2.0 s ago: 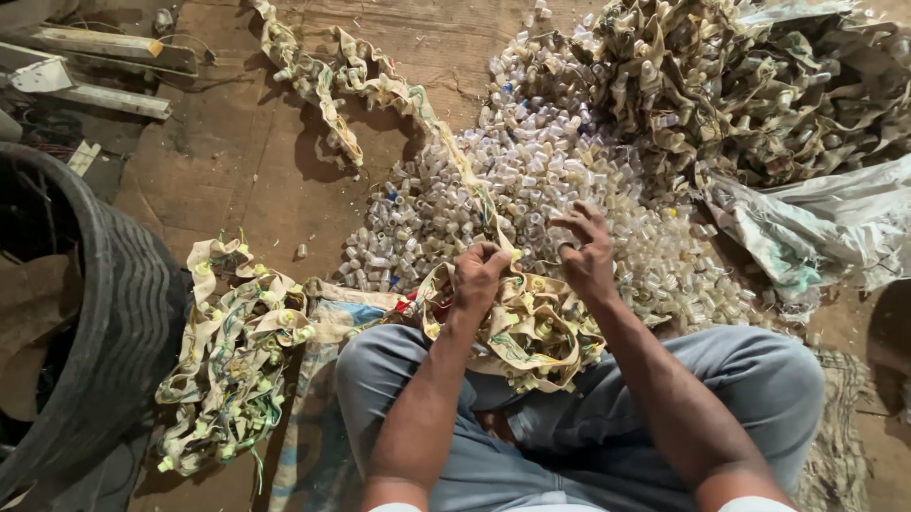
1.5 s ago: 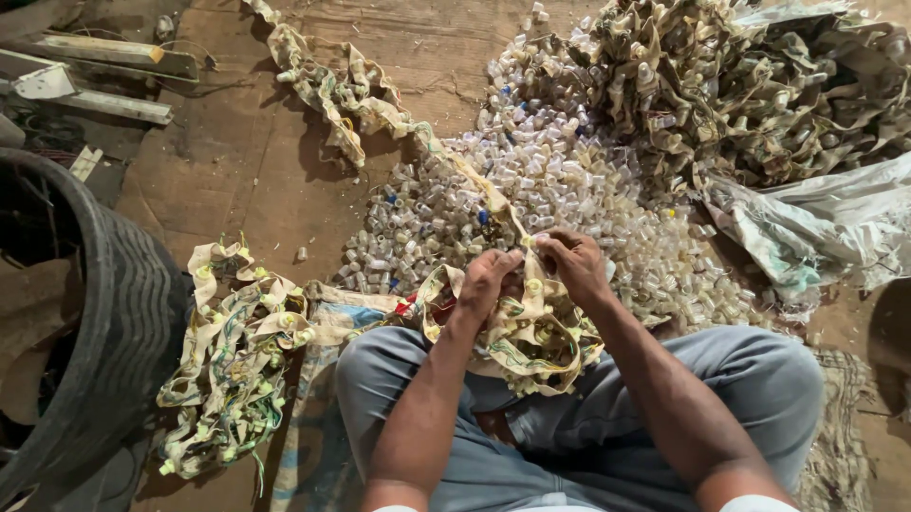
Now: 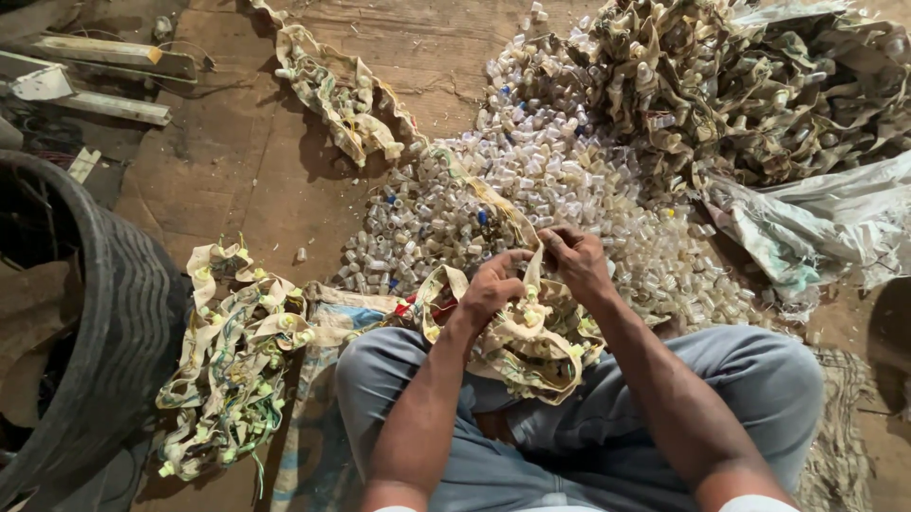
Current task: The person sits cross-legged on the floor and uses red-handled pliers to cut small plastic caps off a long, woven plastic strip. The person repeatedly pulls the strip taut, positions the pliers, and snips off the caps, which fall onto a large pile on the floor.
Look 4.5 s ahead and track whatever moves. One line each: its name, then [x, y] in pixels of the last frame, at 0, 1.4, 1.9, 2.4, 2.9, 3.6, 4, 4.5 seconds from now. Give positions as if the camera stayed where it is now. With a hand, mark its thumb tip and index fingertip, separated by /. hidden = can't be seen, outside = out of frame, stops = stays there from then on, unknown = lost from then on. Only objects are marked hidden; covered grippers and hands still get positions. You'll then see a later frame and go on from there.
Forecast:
long beige woven strip with sockets: [534, 263] [511, 253] [514, 254] [518, 259] [507, 250] [504, 250] [499, 250] [524, 263]
left hand: [523, 290]/[533, 259] [511, 249]/[509, 248] [507, 250]/[507, 247] [508, 257]/[507, 253] [502, 247]/[499, 253] [504, 252]/[488, 261] [498, 252]/[483, 259] [530, 301]/[538, 284]
right hand: [546, 234]/[540, 241] [524, 261]/[522, 248] [527, 256]/[525, 241] [550, 234]/[555, 217] [527, 259]/[523, 249] [524, 259]/[522, 250] [536, 255]/[530, 251] [529, 245]/[531, 234]

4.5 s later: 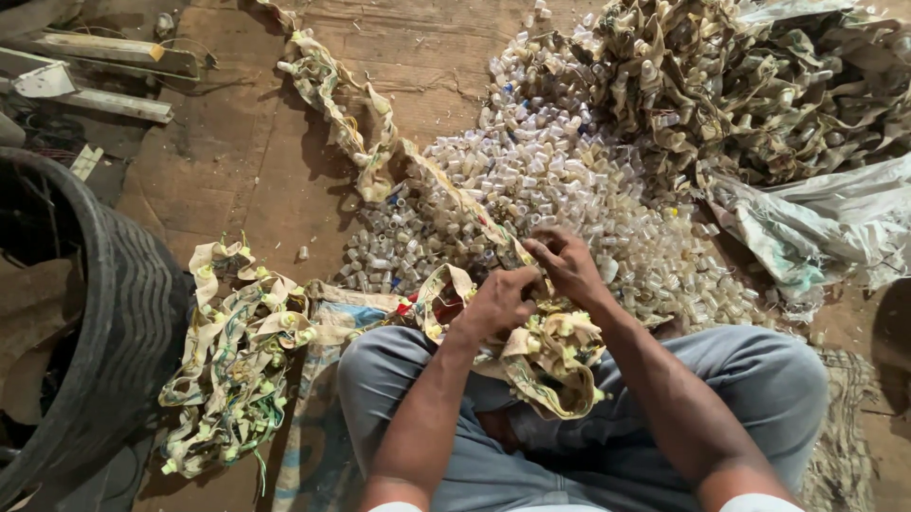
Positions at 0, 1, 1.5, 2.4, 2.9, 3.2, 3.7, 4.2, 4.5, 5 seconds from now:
long beige woven strip with sockets: [524, 262] [510, 252] [510, 258] [496, 159] [476, 290] [465, 244] [489, 166] [534, 221] [574, 252] [486, 243]
left hand: [530, 300]/[538, 283] [508, 255]/[503, 255] [495, 246]/[496, 243] [376, 101]/[392, 100] [465, 260]/[454, 245] [452, 300]/[453, 301] [411, 105]/[413, 99] [494, 212]/[483, 200] [564, 321]/[546, 306] [429, 243]/[445, 236]
right hand: [529, 244]/[532, 233] [518, 263]/[519, 243] [574, 236]/[575, 212] [521, 121]/[529, 100] [530, 280]/[530, 259] [560, 383]/[530, 346] [578, 312]/[568, 288] [571, 240]/[580, 198] [634, 239]/[635, 227] [589, 275]/[591, 268]

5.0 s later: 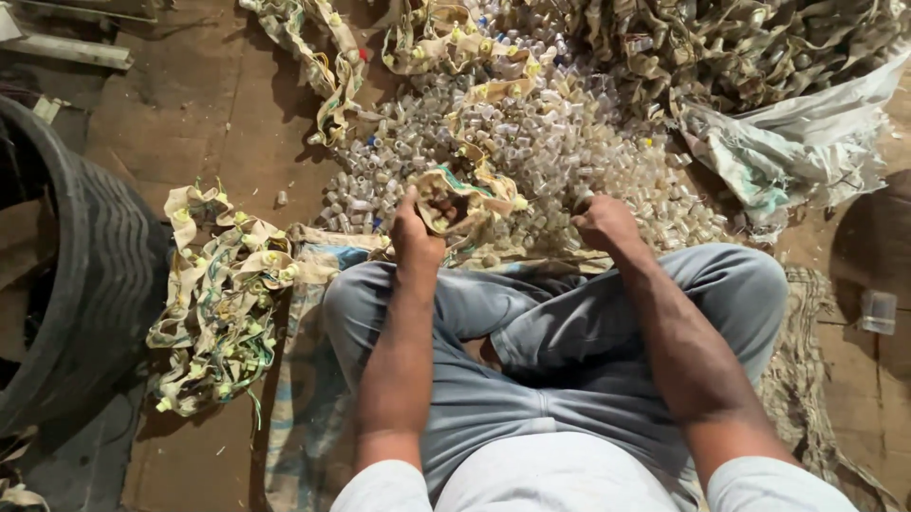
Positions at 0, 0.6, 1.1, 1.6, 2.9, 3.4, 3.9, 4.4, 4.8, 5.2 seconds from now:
long beige woven strip with sockets: [470, 188] [411, 178] [408, 171] [466, 204] [470, 162] [466, 150] [463, 96] [485, 102] [457, 125] [457, 131]
red-handled pliers: [438, 222] [409, 238] [525, 195] [532, 170] [560, 26] [548, 115] [558, 116] [581, 126] [559, 175] [548, 167]
left hand: [412, 188]/[429, 181] [334, 188]/[350, 178] [331, 183]/[332, 165] [462, 189]/[480, 203] [441, 179]/[452, 145] [442, 188]/[425, 128] [439, 125]/[424, 68] [455, 158]/[452, 87] [441, 160]/[430, 106] [446, 172]/[419, 112]
right hand: [573, 218]/[575, 213] [457, 250]/[455, 247] [554, 199]/[549, 181] [544, 193]/[536, 180] [567, 190]/[570, 158] [556, 241]/[544, 215] [526, 195]/[527, 171] [509, 218]/[506, 190] [488, 260]/[478, 221] [535, 237]/[521, 217]

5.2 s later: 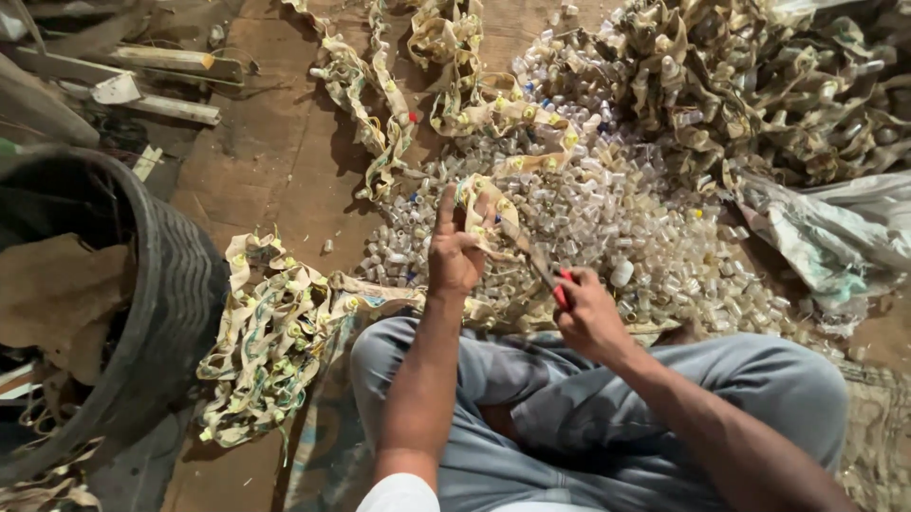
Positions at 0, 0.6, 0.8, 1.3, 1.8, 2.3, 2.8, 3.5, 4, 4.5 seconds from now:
long beige woven strip with sockets: [487, 199] [481, 194] [486, 197] [490, 198] [487, 198] [499, 195] [504, 197] [505, 202] [507, 203] [516, 204]
red-handled pliers: [548, 273] [535, 284] [536, 285] [532, 280] [534, 267] [545, 266] [547, 267] [529, 284] [536, 284] [539, 282]
left hand: [474, 239]/[453, 181] [489, 241]/[466, 187] [489, 238]/[467, 189] [490, 240]/[473, 192] [474, 236]/[464, 196] [477, 222]/[479, 208] [485, 222]/[490, 223] [499, 223]/[501, 233] [506, 224]/[505, 239] [514, 228]/[513, 241]
right hand: [563, 306]/[549, 284] [546, 325]/[542, 295] [546, 325]/[541, 298] [534, 310]/[543, 289] [532, 296]/[538, 302] [548, 294]/[540, 286] [547, 299]/[539, 290] [539, 324]/[530, 308] [538, 322]/[530, 302] [539, 317]/[537, 305]

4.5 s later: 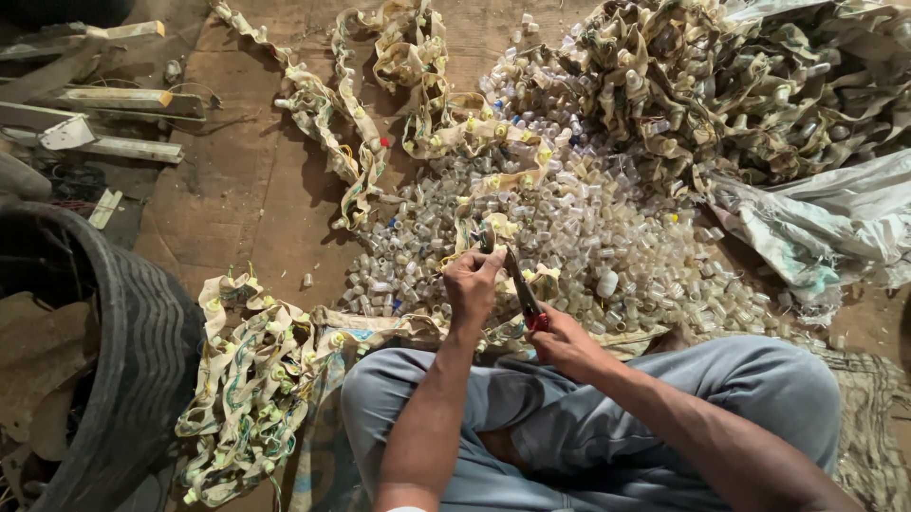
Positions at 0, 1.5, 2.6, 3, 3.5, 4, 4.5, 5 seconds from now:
long beige woven strip with sockets: [498, 226] [495, 228] [470, 233] [474, 229] [490, 242] [493, 235] [491, 239] [499, 250]
red-handled pliers: [527, 302] [524, 298] [540, 323] [532, 307] [535, 302] [530, 307] [529, 314] [546, 322]
left hand: [498, 250]/[498, 263] [482, 250]/[478, 260] [446, 235]/[435, 227] [461, 237]/[451, 229] [479, 253]/[465, 244] [495, 254]/[506, 247] [494, 264]/[499, 261] [494, 285]/[504, 276]
right hand: [529, 338]/[527, 325] [522, 321]/[525, 326] [528, 332]/[537, 353] [527, 330]/[523, 332] [537, 328]/[532, 324] [533, 331]/[528, 330] [535, 342]/[531, 337] [562, 331]/[562, 336]

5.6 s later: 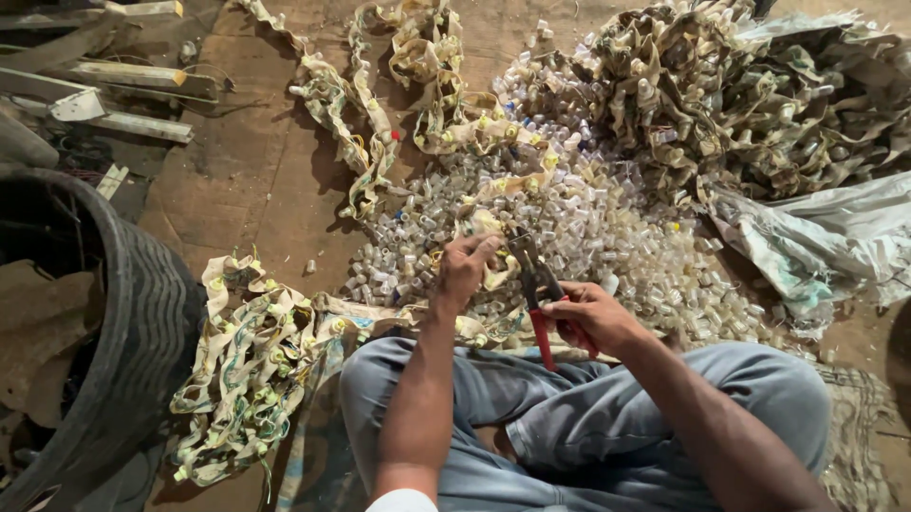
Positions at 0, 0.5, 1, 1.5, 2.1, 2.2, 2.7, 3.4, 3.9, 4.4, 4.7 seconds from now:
long beige woven strip with sockets: [485, 225] [482, 248] [487, 246] [492, 242] [493, 238] [496, 238] [502, 243] [488, 236] [485, 240] [472, 231] [479, 241]
red-handled pliers: [541, 292] [546, 254] [555, 249] [565, 250] [546, 282] [545, 283] [546, 275] [532, 280] [543, 282] [557, 268] [540, 275]
left hand: [498, 243]/[500, 239] [526, 291]/[521, 287] [537, 279]/[533, 270] [482, 243]/[484, 233] [475, 239]/[481, 245] [474, 238]/[481, 251] [487, 241]/[492, 251] [480, 238]/[486, 244] [505, 252]/[505, 253] [453, 234]/[462, 234] [459, 242]/[466, 246]
right hand: [547, 304]/[543, 308] [553, 265]/[549, 277] [549, 283]/[541, 269] [569, 303]/[555, 281] [566, 318]/[556, 299] [563, 312]/[559, 295] [559, 306]/[561, 292] [531, 304]/[541, 317] [535, 303]/[544, 313] [552, 295]/[558, 306] [541, 302]/[537, 304]

